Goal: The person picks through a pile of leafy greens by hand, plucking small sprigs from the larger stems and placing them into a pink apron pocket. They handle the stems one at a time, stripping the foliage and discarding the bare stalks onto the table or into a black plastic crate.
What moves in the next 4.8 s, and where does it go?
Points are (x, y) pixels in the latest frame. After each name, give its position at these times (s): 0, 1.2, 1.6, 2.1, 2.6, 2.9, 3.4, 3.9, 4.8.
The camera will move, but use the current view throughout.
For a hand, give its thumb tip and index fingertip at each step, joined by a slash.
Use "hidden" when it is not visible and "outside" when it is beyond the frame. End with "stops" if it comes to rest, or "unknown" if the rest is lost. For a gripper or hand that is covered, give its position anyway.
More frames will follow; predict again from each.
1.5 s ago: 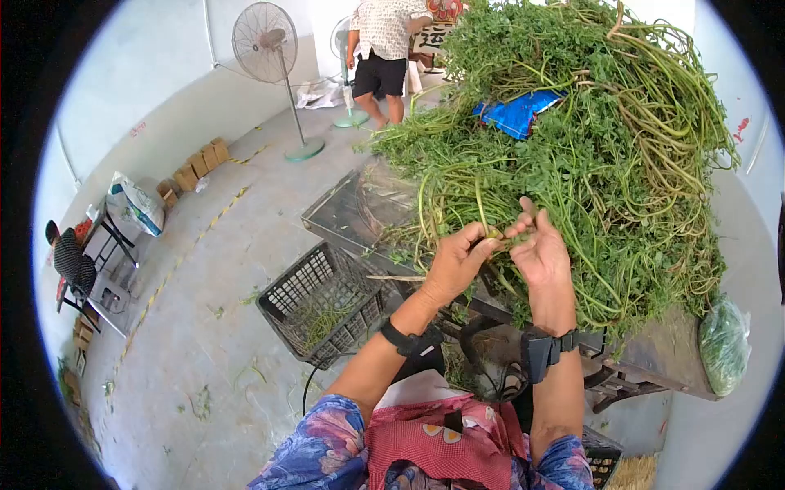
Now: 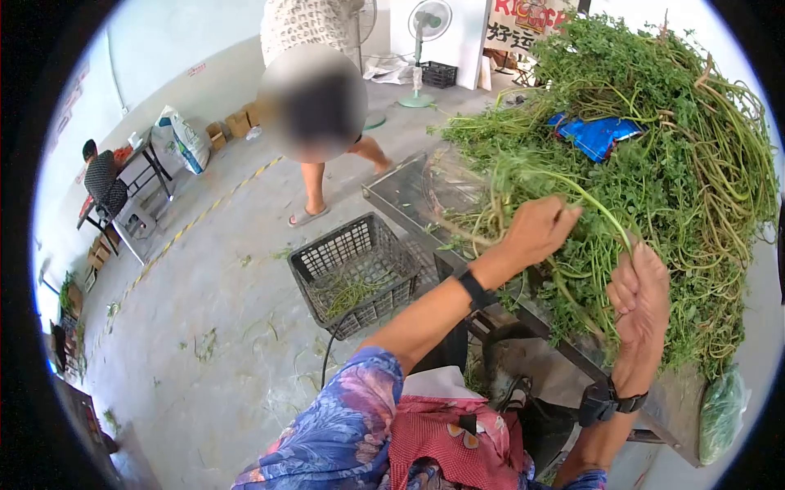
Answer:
forked green leafy stem: (589, 200) (598, 257) (565, 256) (552, 293) (550, 319) (547, 330) (540, 318) (544, 327) (533, 347)
thick pinkish-brown stalk: hidden hidden (574, 320) (571, 318) (585, 343) stops
left hand: (572, 209)/(556, 218) (599, 276)/(586, 282) (581, 270)/(581, 278) (554, 276)/(565, 287) (550, 328)/(559, 331) (545, 344)/(551, 344) (542, 324)/(548, 328) (546, 344)/(548, 348) (534, 358)/(534, 371)
right hand: (639, 242)/(622, 229) (574, 296)/(571, 278) (552, 325)/(573, 284) (576, 334)/(577, 321) (571, 347)/(554, 346) (551, 344)/(553, 335) (573, 369)/(567, 362) (536, 364)/(522, 375) (550, 354)/(545, 361)

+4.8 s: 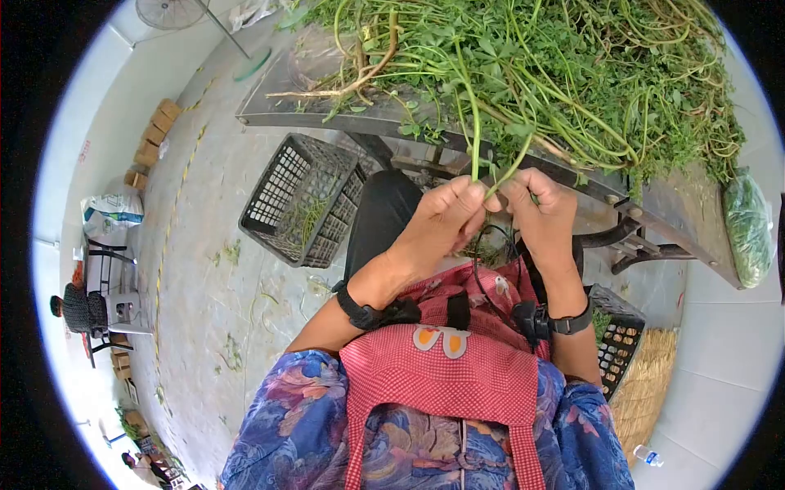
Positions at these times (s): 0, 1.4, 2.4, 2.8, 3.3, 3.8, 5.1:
forked green leafy stem: (476, 178) (481, 192) (461, 176) (459, 191) (464, 181) (460, 189) (481, 181)
left hand: (481, 191)/(493, 208) (489, 213)/(492, 239) (463, 186)/(475, 215) (463, 193)/(482, 234) (465, 197)/(464, 229) (442, 172)/(481, 209) (496, 195)/(507, 213)
right hand: (505, 178)/(505, 190) (503, 163)/(480, 151) (483, 171)/(480, 183) (495, 164)/(470, 172) (476, 175)/(479, 181) (592, 232)/(590, 231) (515, 182)/(510, 177)

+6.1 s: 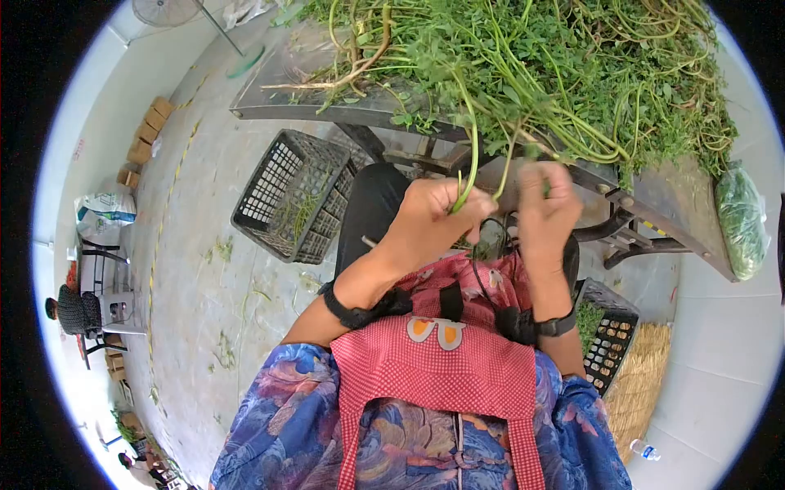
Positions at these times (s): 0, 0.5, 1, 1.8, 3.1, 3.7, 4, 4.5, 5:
forked green leafy stem: (466, 190) (448, 213) (451, 207) (440, 184) (433, 182) (460, 183) (438, 176) (464, 194) (471, 200)
bunch of small leafy sprigs: hidden hidden hidden hidden (538, 206) (508, 204) (529, 197) (531, 169) (514, 178)
left hand: (484, 209)/(490, 212) (474, 233)/(485, 248) (476, 214)/(488, 231) (468, 190)/(476, 208) (455, 197)/(456, 212) (465, 205)/(458, 217) (440, 199)/(429, 206) (458, 212)/(443, 212) (484, 227)/(491, 243)
right hand: (526, 166)/(526, 171) (523, 197)/(511, 168) (522, 188)/(512, 168) (524, 182)/(520, 164) (524, 191)/(514, 191) (509, 205)/(500, 185) (516, 182)/(508, 185) (495, 156)/(499, 143) (485, 172)/(467, 157)

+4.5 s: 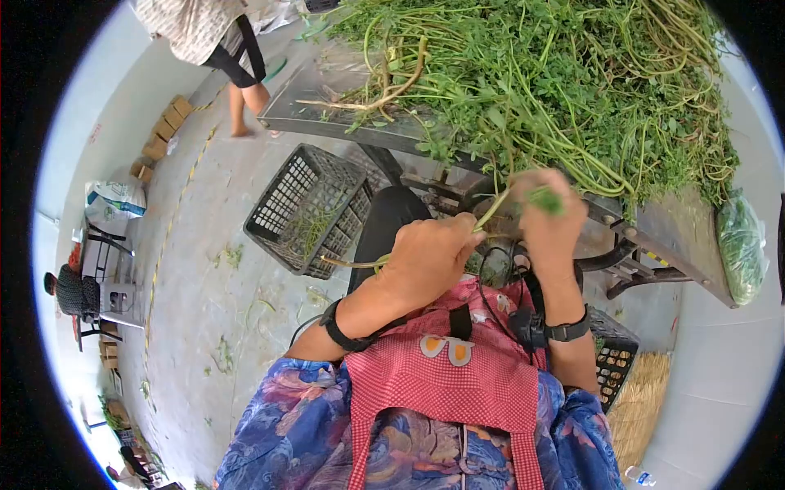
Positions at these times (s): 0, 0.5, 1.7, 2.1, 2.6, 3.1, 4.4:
forked green leafy stem: (483, 219) (491, 225) (472, 212) (477, 206) (482, 208) (486, 232) (420, 192)
bunch of small leafy sprigs: (545, 200) (530, 208) (520, 233) (550, 215) (507, 242) (554, 216) (610, 240)
left hand: (477, 236)/(463, 236) (502, 249)/(507, 265) (478, 224)/(468, 222) (473, 213)/(475, 226) (474, 220)/(477, 244) (468, 242)/(460, 267) (419, 200)/(426, 229)
right hand: (513, 187)/(518, 175) (505, 201)/(489, 186) (506, 222)/(507, 207) (545, 190)/(544, 185) (490, 231)/(486, 212) (547, 190)/(542, 183) (636, 211)/(622, 213)

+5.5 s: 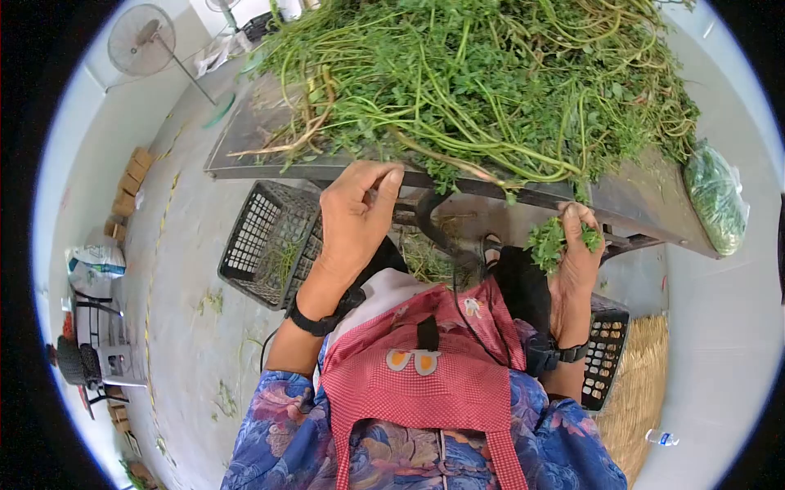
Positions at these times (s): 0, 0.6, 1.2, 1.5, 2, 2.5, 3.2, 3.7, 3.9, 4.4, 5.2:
thick pinkish-brown stalk: (454, 162) (444, 175) (403, 176) (437, 182) (434, 169) (431, 151) (357, 163) (402, 171) (397, 165) (402, 169) (425, 167)
long branching green stem: (521, 149) (521, 149) (521, 149) (521, 149) (521, 149) (547, 148) (531, 112) (480, 153) (471, 150) (470, 143) (464, 122)
bunch of small leafy sprigs: (558, 243) (548, 239) (456, 237) (522, 231) (601, 224) (587, 212) (584, 206) (525, 227) (513, 228) (529, 211) (537, 227)
slender two-pronged green shoot: hidden hidden hidden hidden hidden hidden hidden (535, 151) (524, 147) (540, 134) (581, 139)
left hand: (398, 175)/(397, 168) (414, 148)/(428, 159) (408, 177)/(420, 198) (374, 176)/(380, 186) (550, 225)/(546, 222) (532, 178)/(552, 155) (494, 123)/(500, 113) (505, 219)/(503, 203) (505, 171)/(497, 181) (498, 154)/(501, 172) (501, 131)/(513, 161)
right hand: (568, 208)/(564, 208) (550, 205)/(548, 207) (433, 215)/(435, 213) (508, 198)/(513, 196) (605, 201)/(606, 201) (590, 185)/(592, 179) (584, 172)/(581, 163) (511, 201)/(508, 192) (500, 207)/(497, 194) (532, 173)/(521, 181) (549, 179)/(538, 186)

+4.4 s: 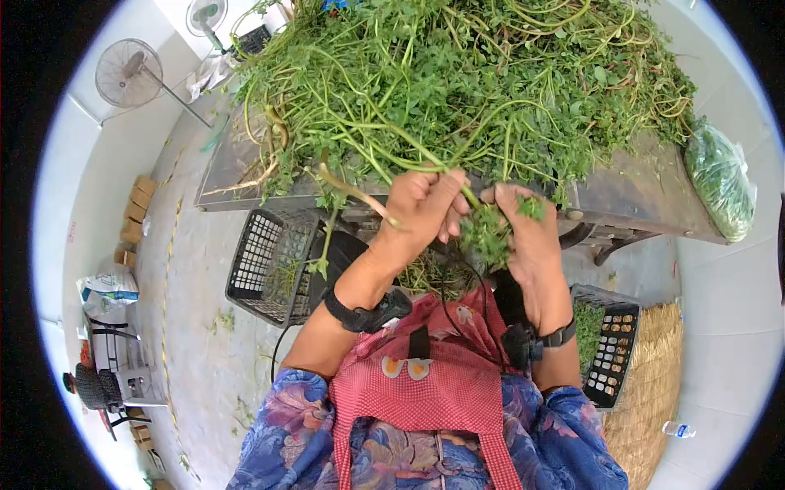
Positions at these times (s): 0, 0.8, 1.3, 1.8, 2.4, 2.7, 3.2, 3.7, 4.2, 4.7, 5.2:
thick pinkish-brown stalk: (362, 196) (389, 189) (370, 193) (339, 204) (352, 199) stops
long branching green stem: (432, 159) (433, 135) (405, 162) (410, 197) (424, 150) stops
bunch of small leafy sprigs: (497, 228) (495, 252) (441, 300) (448, 311) (499, 298) (490, 295) (619, 274) hidden hidden hidden hidden
slender two-pronged green shoot: (503, 141) (538, 147) (434, 183) (365, 193) (460, 237) (474, 241) (459, 239) (452, 238) (448, 239) (457, 240) (486, 252)
left hand: (454, 171)/(463, 188) (458, 145)/(477, 174) (430, 241)/(446, 239) (364, 256)/(393, 253) (436, 287)/(454, 259) (449, 289)/(463, 267) (440, 278)/(460, 275) (441, 265)/(456, 272) (436, 263)/(457, 268) (443, 275)/(454, 287) (449, 293)/(461, 306)
right hand: (496, 186)/(487, 195) (502, 200)/(496, 205) (425, 269)/(432, 271) (429, 279)/(431, 273) (487, 260)/(493, 251) (475, 266)/(478, 257) (619, 265)/(630, 266) (528, 271)/(527, 264) (464, 271)/(442, 271) (490, 256)/(475, 256) (498, 249)/(480, 247)

